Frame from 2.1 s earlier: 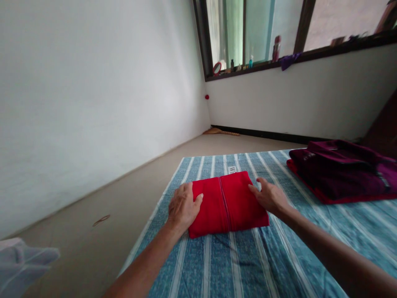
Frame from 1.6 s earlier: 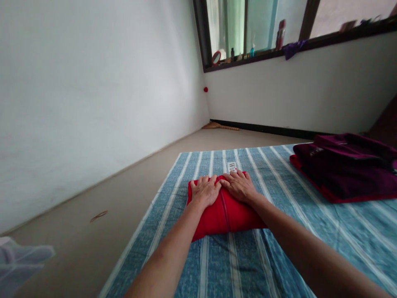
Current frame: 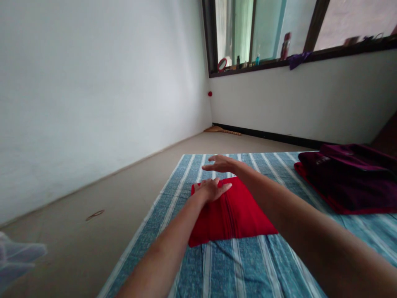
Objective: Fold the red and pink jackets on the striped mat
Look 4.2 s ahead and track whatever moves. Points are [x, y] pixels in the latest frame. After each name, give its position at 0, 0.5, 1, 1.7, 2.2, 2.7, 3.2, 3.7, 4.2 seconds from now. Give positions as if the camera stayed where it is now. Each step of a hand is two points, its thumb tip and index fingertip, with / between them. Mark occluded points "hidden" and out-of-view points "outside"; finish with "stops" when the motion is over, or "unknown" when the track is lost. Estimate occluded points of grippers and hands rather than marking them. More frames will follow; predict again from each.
red fleece jacket: [230, 210] [229, 208] [229, 209] [254, 284] outside [254, 282] stops
left hand: [231, 186]/[220, 184] [212, 187]/[210, 188] [214, 187]/[209, 185] outside [235, 293]/[241, 267] [231, 297]/[232, 245] outside/[235, 249] [228, 294]/[235, 249] [238, 222]/[244, 216]
right hand: [203, 170]/[208, 165] [233, 183]/[237, 182] [235, 183]/[240, 179] outside outside [263, 267]/[252, 245] [262, 272]/[252, 240] [259, 269]/[250, 241] [258, 266]/[249, 243]

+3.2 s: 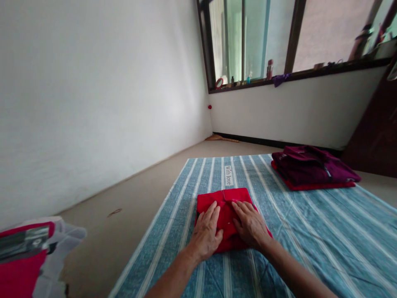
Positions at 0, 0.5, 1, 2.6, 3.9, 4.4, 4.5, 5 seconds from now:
left hand: [217, 230]/[221, 207] [217, 228]/[221, 207] [223, 192]/[228, 191] unknown
right hand: [236, 217]/[231, 202] [234, 216]/[230, 203] [233, 214]/[229, 203] [236, 212]/[238, 212] stops

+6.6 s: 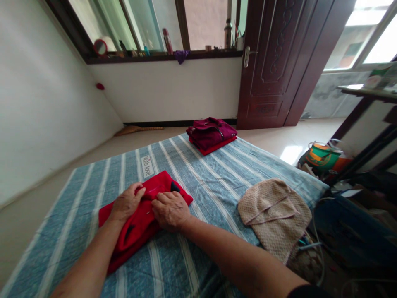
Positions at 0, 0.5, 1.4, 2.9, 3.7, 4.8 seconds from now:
right hand: [151, 210]/[154, 209] [151, 211]/[154, 209] [154, 217]/[150, 214] [153, 231]/[153, 227] [153, 228]/[155, 220] [159, 217]/[164, 229]

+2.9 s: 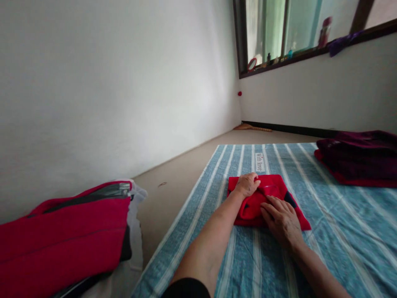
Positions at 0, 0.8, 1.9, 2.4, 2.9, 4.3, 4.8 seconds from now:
red fleece jacket: [263, 200] [263, 200] [255, 191] [256, 185] [281, 199] [382, 201] outside
left hand: [259, 181]/[259, 179] [259, 181]/[259, 179] [258, 169]/[250, 173] [259, 168]/[249, 168] [264, 180]/[262, 187] [318, 207]/[311, 201] [395, 155]/[384, 152]
right hand: [262, 209]/[260, 205] [266, 207]/[264, 201] [267, 201]/[264, 214] [262, 190]/[262, 197] [304, 203]/[307, 208] outside/[374, 168] unknown

